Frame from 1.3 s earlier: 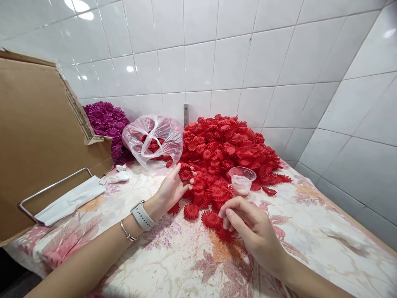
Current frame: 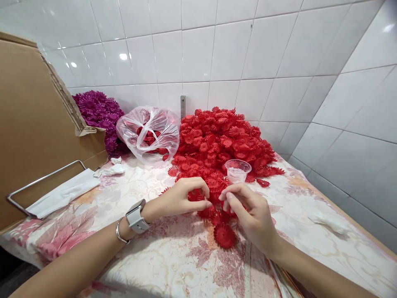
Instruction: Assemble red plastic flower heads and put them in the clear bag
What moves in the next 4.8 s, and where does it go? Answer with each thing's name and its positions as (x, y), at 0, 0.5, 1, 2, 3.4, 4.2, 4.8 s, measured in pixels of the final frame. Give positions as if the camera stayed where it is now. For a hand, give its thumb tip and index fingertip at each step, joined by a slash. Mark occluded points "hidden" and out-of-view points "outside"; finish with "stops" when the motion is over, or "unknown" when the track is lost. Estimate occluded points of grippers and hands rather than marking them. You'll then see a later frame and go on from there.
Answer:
red plastic flower head: (225, 235) (227, 242) (166, 149) hidden hidden hidden hidden
left hand: (214, 207)/(212, 205) (231, 246)/(229, 243) (169, 153)/(171, 151) (156, 153)/(158, 149) (164, 153)/(169, 156) (165, 154)/(159, 167) (170, 161)/(170, 156)
right hand: (228, 194)/(223, 199) (248, 172)/(244, 175) (218, 221)/(217, 192) (161, 211)/(160, 202) (250, 159)/(242, 159) (255, 159)/(247, 159) (250, 162)/(242, 161)

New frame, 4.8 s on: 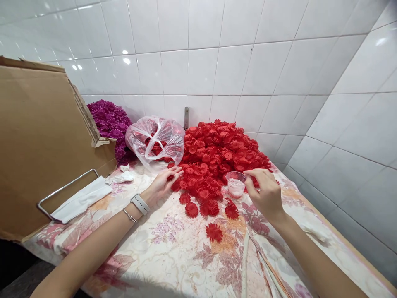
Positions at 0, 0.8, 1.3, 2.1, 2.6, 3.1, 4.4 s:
stack of red plastic petal discs: (170, 177) (178, 182) (189, 192) (218, 190) (216, 199) (216, 192) (217, 204)
small white wet wad: (236, 188) (236, 188) (234, 189) (235, 181) (236, 176) (236, 184) (236, 184)
left hand: (177, 171)/(178, 167) (181, 176)/(179, 176) (193, 182)/(198, 184) (221, 177)/(230, 182) (224, 195)/(227, 192) (224, 196)/(218, 193) (216, 196)/(225, 198)
right hand: (249, 177)/(242, 175) (240, 175)/(232, 178) (236, 182)/(233, 184) (228, 182)/(228, 181) (242, 168)/(235, 169) (240, 169)/(232, 170) (229, 201)/(213, 190)

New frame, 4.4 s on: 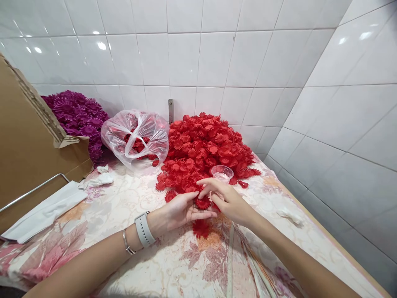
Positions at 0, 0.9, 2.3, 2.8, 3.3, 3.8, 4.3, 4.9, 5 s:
stack of red plastic petal discs: (202, 201) (199, 195) (229, 180) (225, 180) (219, 182) (209, 194) (208, 199) (200, 201) (199, 201)
right hand: (214, 197)/(198, 187) (213, 200)/(198, 193) (226, 183)/(225, 178) (225, 184)/(222, 179) (218, 179)/(214, 174) (209, 193)/(202, 191) (210, 201)/(208, 203) (212, 205)/(197, 192) (212, 204)/(199, 196)

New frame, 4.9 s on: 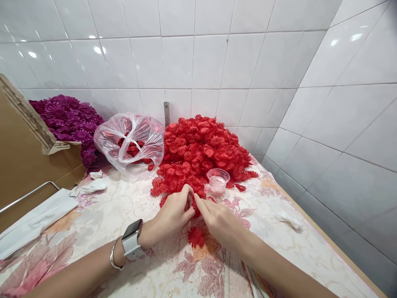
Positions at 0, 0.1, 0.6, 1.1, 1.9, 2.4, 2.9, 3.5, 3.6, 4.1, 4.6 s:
stack of red plastic petal discs: (195, 207) (195, 207) (196, 201) (198, 195) (207, 205) (199, 202) (215, 190) (202, 201) (202, 202) (207, 207) (201, 204)
left hand: (192, 206)/(195, 201) (190, 207)/(195, 206) (191, 205)/(198, 208) (179, 197)/(186, 192) (200, 203)/(200, 203) (194, 201)/(195, 202) (184, 194)/(185, 188) (196, 200)/(196, 200) (197, 202)/(198, 202) (202, 209)/(205, 205) (196, 204)/(196, 205)
right hand: (208, 211)/(193, 197) (208, 210)/(195, 202) (207, 213)/(201, 220) (210, 200)/(195, 189) (203, 199)/(210, 210) (204, 202)/(195, 204) (211, 188)/(206, 185) (199, 199)/(196, 202) (199, 200)/(195, 204) (199, 202)/(203, 213) (198, 206)/(200, 214)

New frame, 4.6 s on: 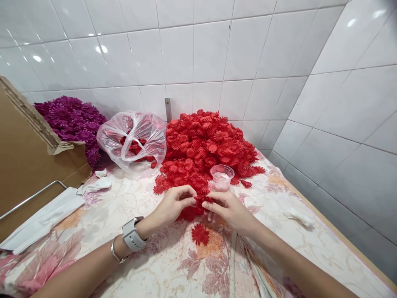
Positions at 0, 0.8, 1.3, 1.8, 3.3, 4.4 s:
stack of red plastic petal discs: (204, 201) (210, 197) (210, 201) (208, 201) (212, 203) (209, 200)
left hand: (199, 202)/(198, 203) (195, 196)/(198, 195) (203, 203)/(207, 202) (203, 199)/(201, 204) (207, 207)/(206, 206) (203, 201)/(203, 197)
right hand: (201, 204)/(204, 212) (207, 197)/(202, 198) (203, 198)/(205, 207) (200, 201)/(204, 212) (201, 201)/(209, 213) (203, 199)/(206, 209)

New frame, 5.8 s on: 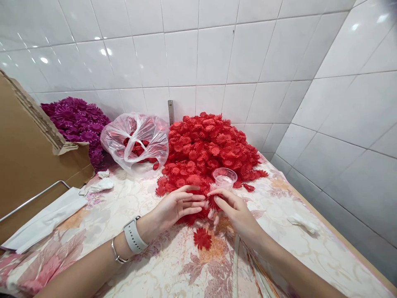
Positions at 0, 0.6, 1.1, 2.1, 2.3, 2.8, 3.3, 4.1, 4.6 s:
stack of red plastic petal discs: (215, 200) (218, 201) (220, 202) (214, 210) (213, 213) (233, 199) (211, 213) (220, 200) (214, 208)
left hand: (195, 195)/(197, 189) (196, 179)/(198, 179) (191, 155)/(189, 160) (208, 211)/(201, 214) (208, 210)/(201, 215) (203, 201)/(198, 211) (208, 214)/(199, 222) (189, 191)/(192, 182) (213, 221)/(209, 212)
right hand: (211, 197)/(208, 198) (213, 198)/(212, 201) (215, 200)/(212, 203) (201, 212)/(203, 212) (202, 216)/(204, 216) (222, 197)/(228, 209) (203, 216)/(203, 217) (210, 197)/(211, 204) (201, 204)/(210, 213)

